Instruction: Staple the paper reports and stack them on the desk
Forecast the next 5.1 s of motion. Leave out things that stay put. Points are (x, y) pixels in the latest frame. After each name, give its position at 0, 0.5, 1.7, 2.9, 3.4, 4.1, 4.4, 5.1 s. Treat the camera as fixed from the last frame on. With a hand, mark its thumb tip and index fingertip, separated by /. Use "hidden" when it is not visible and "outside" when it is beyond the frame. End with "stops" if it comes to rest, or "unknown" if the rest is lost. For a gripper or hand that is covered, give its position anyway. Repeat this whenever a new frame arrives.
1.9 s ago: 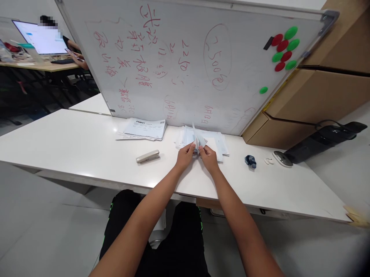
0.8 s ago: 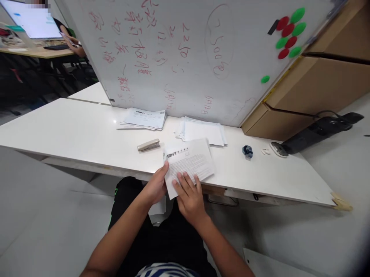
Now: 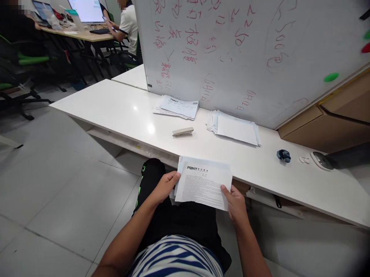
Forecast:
white report with printed text: (203, 183) (209, 177) (220, 152) (215, 170) (214, 172) (213, 170) (214, 173) (220, 186)
beige stapler: (183, 132) (183, 132) (183, 132) (191, 141) (192, 142) (192, 145) (192, 142) (193, 142)
left hand: (181, 172)/(185, 177) (181, 161)/(186, 163) (203, 153)/(201, 151) (204, 128)/(202, 129) (203, 132)/(202, 128) (208, 135)/(202, 130) (205, 128)/(201, 126) (205, 126)/(202, 128)
right hand: (222, 186)/(220, 181) (228, 176)/(224, 175) unknown

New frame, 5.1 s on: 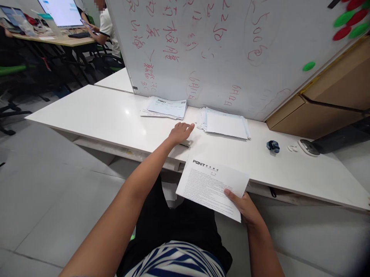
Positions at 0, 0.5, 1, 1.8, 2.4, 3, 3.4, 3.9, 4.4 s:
white report with printed text: (213, 185) (214, 157) (168, 98) (168, 106) stops
left hand: (193, 125)/(191, 128) (192, 129)/(190, 129) (193, 131)/(188, 129) (189, 128)/(185, 126) (190, 121)/(187, 121) (193, 117)/(191, 120) (191, 116)/(192, 118) (193, 117)/(193, 119) (215, 112)/(222, 121)
right hand: (226, 190)/(223, 183) (225, 163)/(226, 154) (175, 103)/(179, 104) (213, 131)/(219, 123) (218, 126)/(219, 125) (211, 129)/(217, 124) (214, 126)/(216, 123) (221, 124)/(217, 127) (226, 123)/(220, 127)

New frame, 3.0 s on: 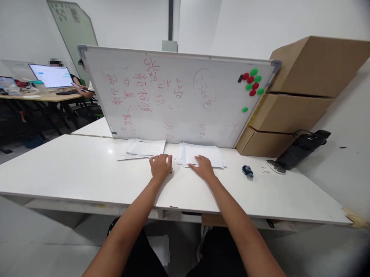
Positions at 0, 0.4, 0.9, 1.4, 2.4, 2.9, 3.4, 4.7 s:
report with blank white cover: (203, 155) (203, 155) (202, 156) (202, 156) (203, 151) (206, 147) (209, 148) (211, 148)
left hand: (169, 157)/(168, 159) (167, 156)/(169, 157) (169, 157)/(170, 158) (187, 151)/(196, 157) (183, 151)/(184, 153) (183, 150)/(186, 152) (186, 152)/(184, 151) (187, 152)/(191, 152)
right hand: (189, 165)/(194, 158) (191, 162)/(193, 158) (196, 159)/(194, 162) (199, 159)/(195, 163) (216, 152)/(217, 153) (221, 151)/(219, 151) (221, 152)/(222, 150) (221, 153)/(222, 152)

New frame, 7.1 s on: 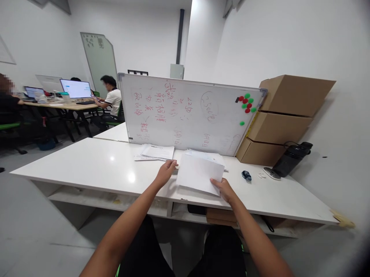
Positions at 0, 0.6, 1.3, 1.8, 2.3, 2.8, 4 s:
report with blank white cover: (200, 173) (201, 183) (199, 185) (199, 186) (199, 186) (211, 172) (155, 150)
beige stapler: (173, 168) (175, 172) (176, 172) (176, 175) (175, 175) hidden (168, 162)
left hand: (176, 163)/(178, 162) (179, 172)/(179, 169) (183, 162)/(180, 159) (185, 165)/(181, 159) (184, 165)/(179, 160) (187, 159)/(186, 157) (151, 144)/(142, 143)
right hand: (211, 179)/(209, 179) (212, 182)/(211, 181) (209, 183)/(207, 184) (210, 184)/(208, 183) (210, 183)/(210, 183) (222, 179)/(220, 178) (218, 177)/(212, 179)

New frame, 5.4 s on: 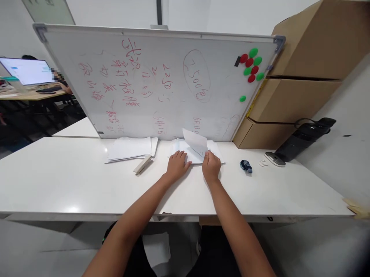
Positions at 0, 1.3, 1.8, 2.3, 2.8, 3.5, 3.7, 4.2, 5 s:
pale blue printed report: (195, 145) (191, 150) (183, 147) (153, 175) (153, 184) (158, 182) (161, 181) (163, 181) (186, 174)
left hand: (190, 162)/(187, 155) (184, 156)/(187, 156) (166, 142)/(177, 144) (134, 184)/(137, 179) (138, 187)/(139, 178) (149, 199)/(150, 188) (149, 201)/(151, 191) (150, 198)/(150, 189) (144, 173)/(144, 165)
right hand: (206, 154)/(203, 151) (195, 160)/(191, 154) (197, 159)/(188, 153) (176, 183)/(199, 161) (168, 185)/(170, 175) (174, 186)/(171, 183) (176, 184)/(174, 181) (176, 188)/(174, 182) (197, 181)/(197, 176)

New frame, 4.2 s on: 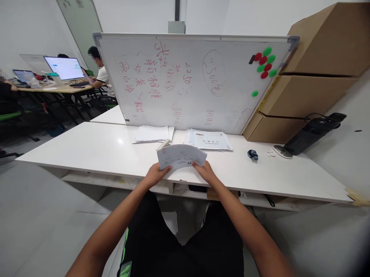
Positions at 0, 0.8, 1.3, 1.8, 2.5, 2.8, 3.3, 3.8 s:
pale blue printed report: (181, 157) (199, 155) (197, 158) (197, 159) (195, 160) (195, 160) (197, 158) (208, 148)
beige stapler: (164, 145) (165, 148) (173, 154) (176, 154) stops
left hand: (171, 167)/(170, 163) (165, 151)/(165, 146) (171, 159)/(173, 153) (182, 143)/(182, 143) (182, 144)/(179, 141) (186, 147)/(182, 142) (180, 142)/(177, 140) (179, 144)/(176, 144)
right hand: (192, 162)/(189, 159) (208, 160)/(209, 157) (207, 161)/(207, 158) (207, 162)/(207, 159) (205, 162)/(203, 160) (205, 162)/(203, 160) (206, 162)/(206, 160) (216, 156)/(217, 155)

